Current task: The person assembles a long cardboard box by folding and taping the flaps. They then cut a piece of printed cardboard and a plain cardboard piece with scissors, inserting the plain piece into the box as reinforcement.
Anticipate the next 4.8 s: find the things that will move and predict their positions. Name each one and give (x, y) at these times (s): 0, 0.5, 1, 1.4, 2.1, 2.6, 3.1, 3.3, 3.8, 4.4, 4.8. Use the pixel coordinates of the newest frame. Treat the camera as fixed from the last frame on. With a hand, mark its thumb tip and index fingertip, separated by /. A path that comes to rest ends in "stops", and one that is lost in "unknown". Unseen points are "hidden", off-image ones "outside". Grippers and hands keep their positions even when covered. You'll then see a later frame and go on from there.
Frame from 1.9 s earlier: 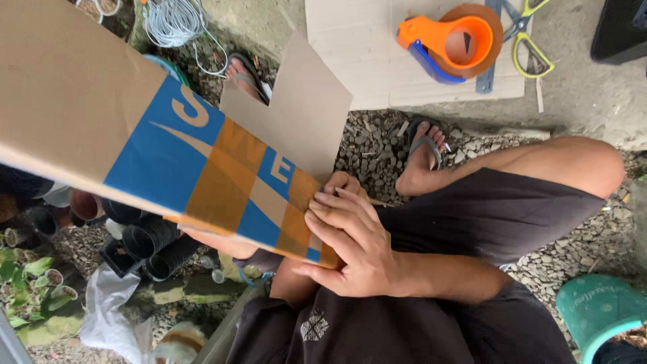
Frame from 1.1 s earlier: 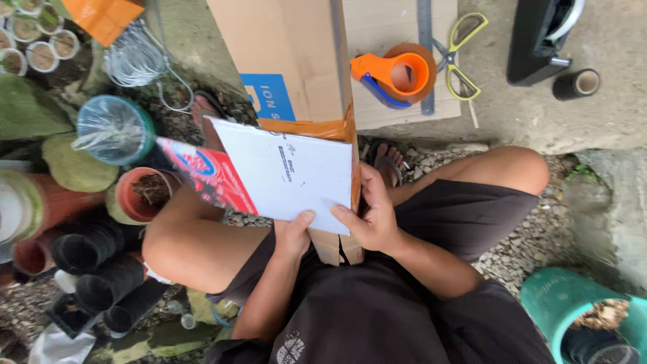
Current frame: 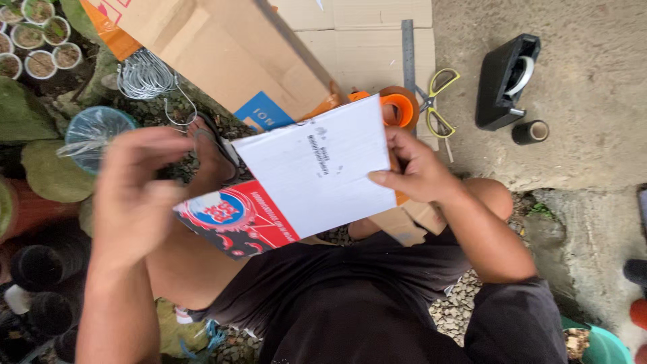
long taped brown cardboard box: (253, 76) (265, 103) (267, 109) (263, 108) (349, 143) (333, 69) (305, 91) (299, 91) (305, 89) (298, 90) (279, 80)
red and white printed cardboard sheet: (293, 182) (303, 210) (302, 221) (306, 221) (369, 192) (424, 115) (397, 131) (396, 126) (393, 133) (391, 128) (365, 120)
left hand: (186, 181)/(175, 148) (269, 226)/(259, 225) (271, 236)/(258, 240) (275, 236)/(261, 237) (348, 188)/(348, 105) (344, 179)/(319, 143) (326, 199)/(302, 158) (323, 196)/(301, 158) (322, 192)/(305, 163) (317, 188)/(302, 166) (300, 162)/(283, 139)
right hand: (374, 175)/(370, 136) (369, 208)/(369, 164) (371, 216)/(370, 173) (370, 214)/(366, 176) (370, 172)/(361, 111) (334, 174)/(348, 126) (312, 188)/(318, 139) (306, 184)/(309, 136) (304, 184)/(311, 138) (300, 177)/(305, 132) (314, 155)/(319, 121)

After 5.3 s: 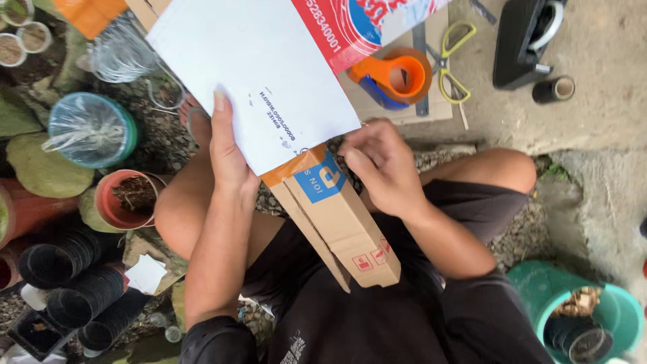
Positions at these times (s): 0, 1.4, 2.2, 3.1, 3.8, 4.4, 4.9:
long taped brown cardboard box: (293, 167) (285, 124) (258, 123) (290, 160) (295, 159) (293, 161) (254, 70)
red and white printed cardboard sheet: (278, 56) (275, 45) (248, 38) (251, 47) (247, 55) (249, 55) (316, 11)
yellow-handled scissors: (445, 64) (445, 55) (501, 65) (337, 166) (337, 164) (336, 163) (375, 130)
left hand: (216, 96)/(245, 74) (220, 90)/(240, 76) (193, 96)/(225, 72) (204, 118)/(226, 86) (204, 123)/(221, 93) (206, 126)/(220, 96) (240, 38)/(239, 44)
right hand: (350, 155)/(356, 140) (445, 86)/(442, 38) (508, 90)/(519, 73) (348, 202)/(363, 169) (339, 204)/(361, 176) (342, 198)/(360, 174) (376, 159)/(379, 148)

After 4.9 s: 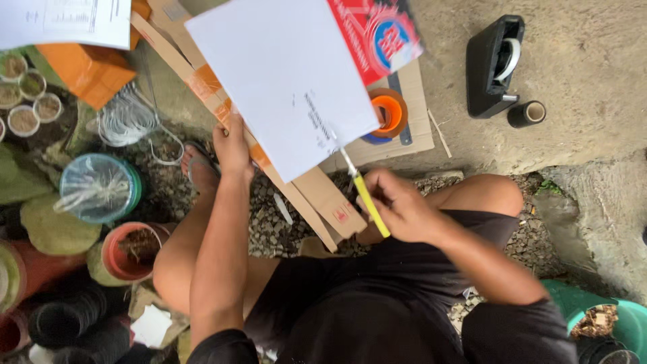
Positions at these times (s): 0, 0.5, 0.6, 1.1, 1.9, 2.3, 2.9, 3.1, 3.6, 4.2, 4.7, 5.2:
long taped brown cardboard box: (243, 136) (226, 83) stops
red and white printed cardboard sheet: (298, 76) (291, 84) (278, 85) (263, 133) (289, 136) (322, 146) (326, 142) (325, 145) (324, 141) (280, 116) (281, 163) (251, 156)
yellow-handled scissors: (357, 180) (345, 187) (342, 188) (349, 232) (359, 241) (365, 246) (362, 241) (363, 245) (362, 237) (398, 161) (428, 60) (406, 158)
left hand: (233, 101)/(234, 105) (223, 83)/(226, 81) (216, 103)/(215, 95) (281, 206)/(273, 188) (304, 228)/(301, 211) (320, 236)/(318, 220) (321, 236)/(321, 221) (321, 240)/(320, 224) (307, 226)/(304, 207) (269, 219)/(276, 187) (293, 223)/(303, 214) (311, 205)/(303, 186)
right hand: (367, 201)/(368, 190) (354, 207)/(357, 191) (352, 208)/(355, 190) (360, 267)/(351, 236) (360, 266)/(367, 248) (363, 267)/(373, 252) (361, 261)/(369, 252) (363, 264)/(363, 252) (366, 262)/(368, 246) (364, 200)/(376, 175) (410, 110)/(421, 78) (360, 185)/(380, 153)

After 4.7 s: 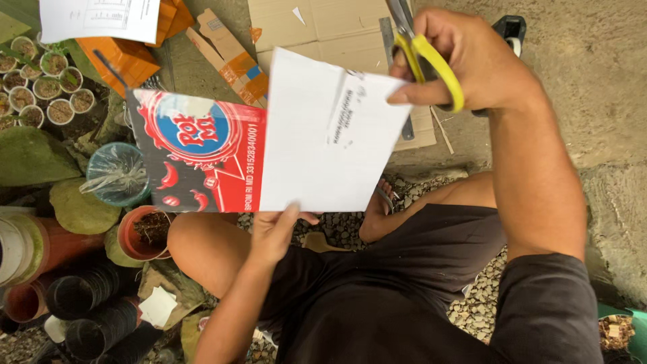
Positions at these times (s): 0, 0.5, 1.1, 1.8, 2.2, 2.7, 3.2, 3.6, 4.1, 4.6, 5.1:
red and white printed cardboard sheet: (278, 142) (252, 136) (224, 138) (220, 151) (215, 145) (226, 138) (304, 108) (304, 123) (308, 136) (314, 145) (330, 143)
yellow-handled scissors: (412, 42) (396, 140) (351, 217) (333, 225) (334, 221) (467, 142) (416, 145) (414, 165) (375, 239) (366, 231) (353, 230)
left hand: (290, 204)/(300, 196) (307, 186)/(300, 169) (277, 191)/(266, 178) (276, 210)/(272, 200) (271, 201)/(254, 182) (224, 198)/(220, 178) (211, 216)/(261, 157) (270, 199)/(295, 172) (274, 211)/(289, 181) (281, 215)/(299, 189) (291, 223)/(303, 203)
right hand: (397, 90)/(406, 59) (351, 165)/(372, 136) (344, 255)/(351, 218) (330, 274)/(336, 224) (333, 266)/(341, 219) (417, 189)/(438, 145) (361, 162)/(383, 146) (359, 180)/(388, 163) (385, 269)/(375, 236) (370, 260)/(371, 234) (349, 268)/(360, 232)

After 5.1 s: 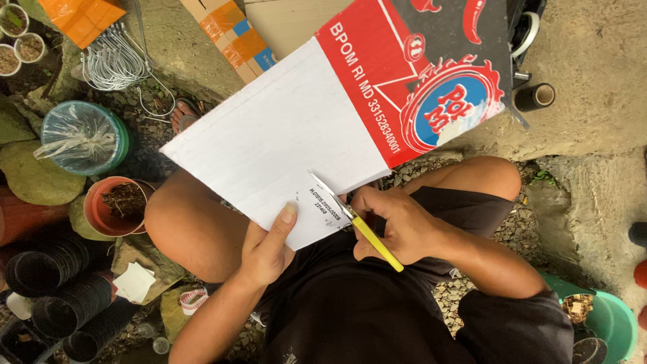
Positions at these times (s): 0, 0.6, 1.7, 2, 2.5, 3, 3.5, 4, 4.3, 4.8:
red and white printed cardboard sheet: (334, 121) (338, 124) (340, 138) (340, 137) (349, 142) (334, 136) (316, 102) (296, 151) (222, 116) (216, 120)
yellow-handled scissors: (356, 219) (361, 223) (361, 226) (359, 228) (361, 226) (359, 214) (378, 188) (420, 96) (414, 170) (337, 210)
left hand: (288, 210)/(299, 187) (295, 213)/(308, 191) (285, 204)/(295, 197) (283, 204)/(293, 196) (293, 210)/(302, 203) (291, 199)/(302, 190) (284, 190)/(287, 167) (286, 198)/(280, 168) (260, 176)/(256, 156) (261, 188)/(254, 164)
right hand: (351, 259)/(363, 222) (352, 254)/(372, 228) (359, 257)/(368, 232) (349, 254)/(366, 232) (354, 260)/(362, 228) (349, 241)/(365, 223) (348, 220)/(355, 190) (420, 121)/(425, 97) (401, 190)/(393, 150) (330, 259)/(339, 209)

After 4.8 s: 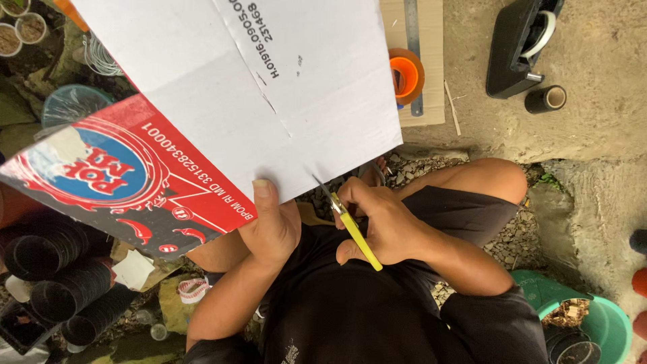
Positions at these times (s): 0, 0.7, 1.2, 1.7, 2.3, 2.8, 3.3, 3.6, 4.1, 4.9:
red and white printed cardboard sheet: (222, 116) (217, 119) (220, 116) (237, 128) (246, 126) (267, 48) (244, 55) (215, 44) (255, 3) outside
yellow-handled scissors: (343, 213) (339, 213) (341, 217) (345, 218) (348, 211) (331, 98) (373, 93) (377, 77) (407, 124) outside
small white cardboard rectangle: hidden hidden hidden hidden hidden (338, 24) (312, 54) (337, 81) (370, 131) (288, 142)
left hand: (266, 188)/(260, 163) (265, 189)/(260, 164) (271, 188)/(268, 166) (284, 194)/(273, 169) (295, 194)/(288, 172) (292, 67)/(289, 64) (270, 84)/(271, 67) (229, 84)/(239, 58) outside (271, 160)/(274, 138)
right hand: (334, 263)/(344, 212) (329, 262)/(343, 215) (324, 249)/(348, 221) (327, 246)/(349, 222) (330, 237)/(346, 214) (318, 101)/(324, 122) (341, 118)/(360, 101) (338, 102)/(344, 81) (376, 143)/(389, 122) (334, 26)/outside

